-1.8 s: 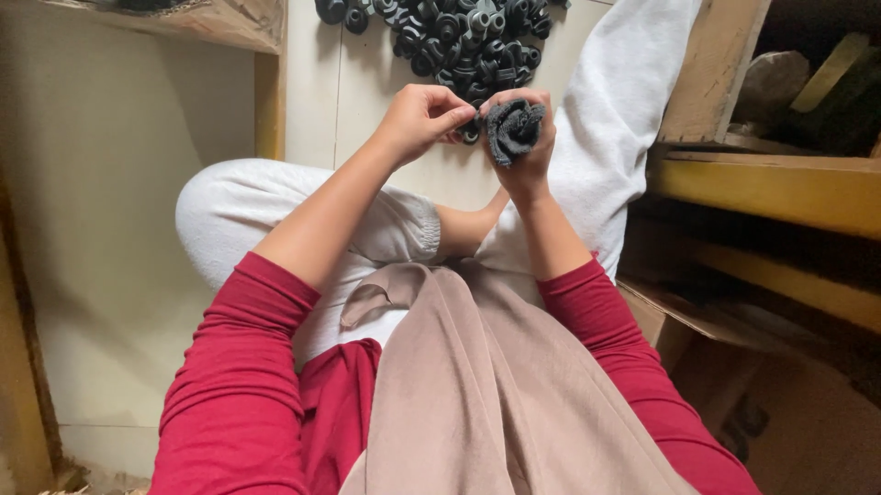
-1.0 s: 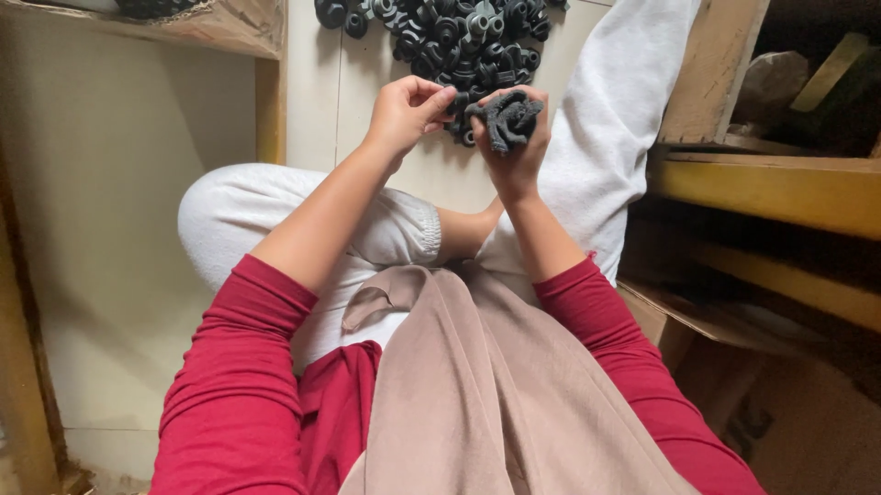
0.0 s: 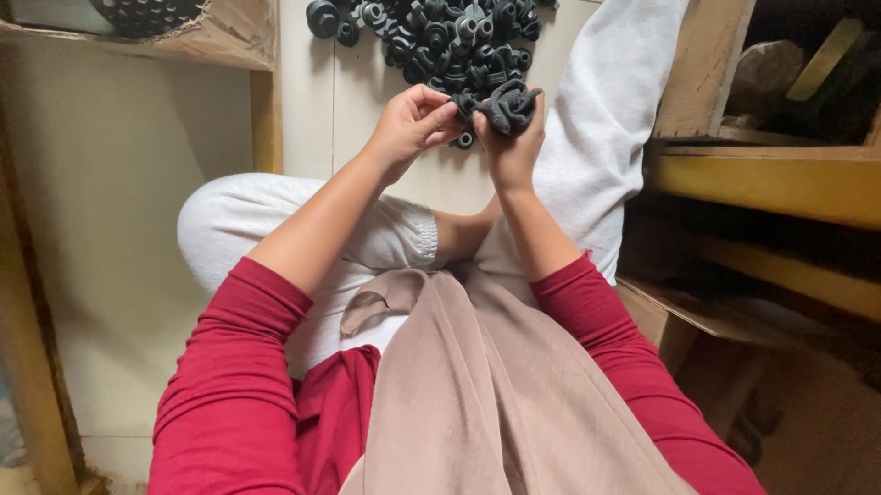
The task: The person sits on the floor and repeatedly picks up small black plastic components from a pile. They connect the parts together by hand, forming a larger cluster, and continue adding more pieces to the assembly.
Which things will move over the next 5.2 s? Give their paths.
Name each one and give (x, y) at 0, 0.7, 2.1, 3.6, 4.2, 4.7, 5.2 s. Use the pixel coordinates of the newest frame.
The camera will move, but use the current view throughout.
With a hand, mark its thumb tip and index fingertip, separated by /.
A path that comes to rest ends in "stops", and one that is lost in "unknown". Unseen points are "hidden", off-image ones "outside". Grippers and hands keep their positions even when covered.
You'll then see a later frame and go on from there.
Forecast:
dark grey cloth: (509, 107) (498, 109) (516, 109) (532, 100) (513, 119) (511, 115) (553, 109)
small black plastic component: (464, 106) (458, 100) (466, 112) (469, 105) (441, 126) (404, 81) outside
left hand: (452, 108)/(448, 105) (454, 104)/(443, 92) (462, 125)/(454, 108) (461, 121)/(461, 77) (459, 136)/(473, 82) (423, 87)/(415, 50) outside
right hand: (476, 114)/(504, 101) (471, 132)/(476, 115) (479, 117)/(510, 98) (494, 106)/(518, 90) (479, 113)/(506, 99) (473, 127)/(505, 105) (518, 98)/(532, 95)

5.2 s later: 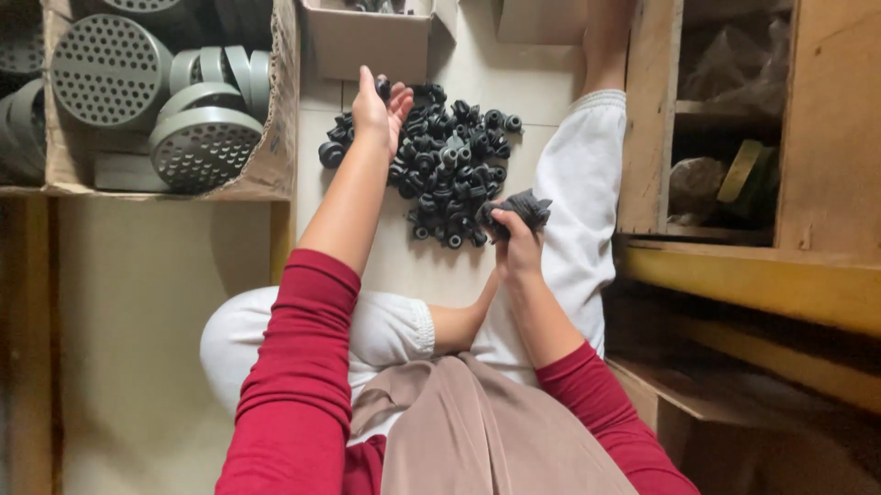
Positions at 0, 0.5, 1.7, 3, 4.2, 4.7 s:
dark grey cloth: (522, 212) (507, 194) (471, 220) (471, 215) (454, 227) (460, 234)
small grey plastic component: (420, 231) (420, 231) (418, 225) (447, 210) (442, 211) (446, 203)
left hand: (362, 68)/(386, 78) (408, 76)/(393, 64) (419, 231)/(409, 209) (437, 203)/(447, 204) (438, 214)/(447, 202) (441, 205)/(447, 193)
right hand: (491, 205)/(503, 201) (489, 190)/(495, 181) (471, 223)/(481, 190) (476, 209)/(470, 193) (462, 215)/(458, 191) (465, 215)/(455, 200)

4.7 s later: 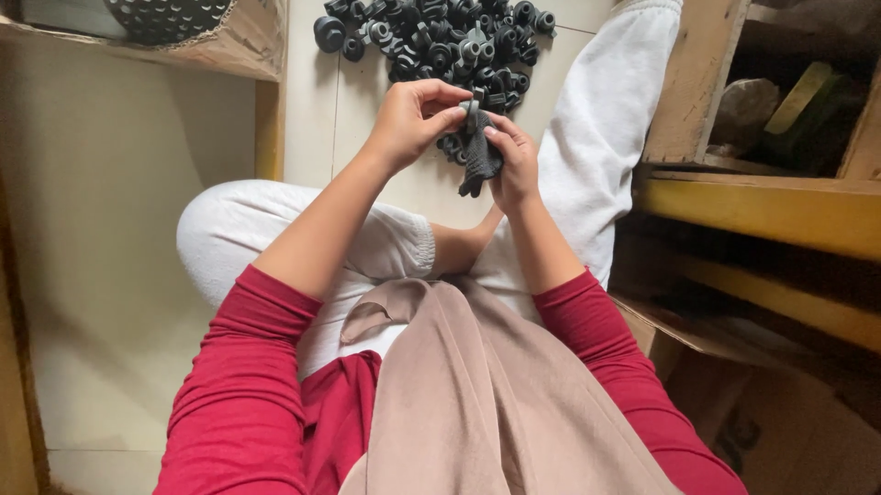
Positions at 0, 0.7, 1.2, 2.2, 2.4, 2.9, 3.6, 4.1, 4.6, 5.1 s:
dark grey cloth: (479, 151) (484, 134) (482, 138) (487, 143) (489, 144) (495, 142) (488, 154) (483, 152) (482, 167) (470, 157)
small grey plastic component: (469, 111) (457, 94) (463, 95) (472, 109) (474, 112) (465, 103) (469, 129) (473, 120) (467, 145) (445, 134)
left hand: (466, 111)/(473, 98) (452, 96)/(452, 84) (452, 95)/(468, 80) (465, 118)/(464, 109) (465, 119)/(462, 109) (469, 116)/(460, 81) (467, 146)/(476, 109) (456, 131)/(465, 110) (457, 156)/(472, 124) (430, 140)/(447, 109)
right hand: (487, 130)/(477, 111) (473, 132)/(474, 110) (483, 132)/(484, 106) (499, 128)/(492, 110) (500, 128)/(491, 111) (479, 127)/(478, 115) (490, 131)/(484, 117) (487, 131)/(487, 117) (480, 135)/(476, 125) (457, 129)/(457, 111)

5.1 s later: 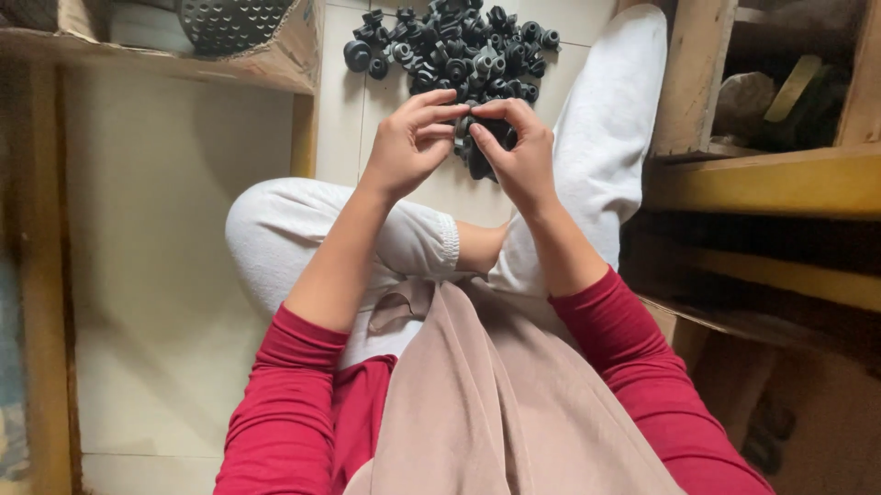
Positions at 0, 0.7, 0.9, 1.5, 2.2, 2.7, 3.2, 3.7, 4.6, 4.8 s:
dark grey cloth: (486, 148) (479, 145) (469, 137) (472, 161) (474, 136) (473, 149) (488, 153) (488, 133) (489, 151) (481, 145)
small grey plastic component: (463, 129) (441, 122) (435, 115) (440, 132) (452, 117) (455, 128) (449, 120) (459, 122) (452, 118) (451, 118)
left hand: (449, 136)/(464, 107) (445, 145)/(424, 93) (443, 142)/(420, 88) (442, 148)/(428, 93) (451, 138)/(444, 112) (458, 149)/(454, 112) (453, 137)/(442, 101) (455, 146)/(450, 110) (456, 137)/(446, 88) (454, 134)/(444, 91)
right hand: (474, 123)/(473, 106) (460, 122)/(449, 108) (446, 132)/(437, 116) (455, 130)/(452, 115) (459, 125)/(459, 111) (463, 131)/(465, 115) (486, 123)/(484, 110) (483, 126)/(465, 116) (491, 132)/(473, 119) (480, 125)/(469, 103)

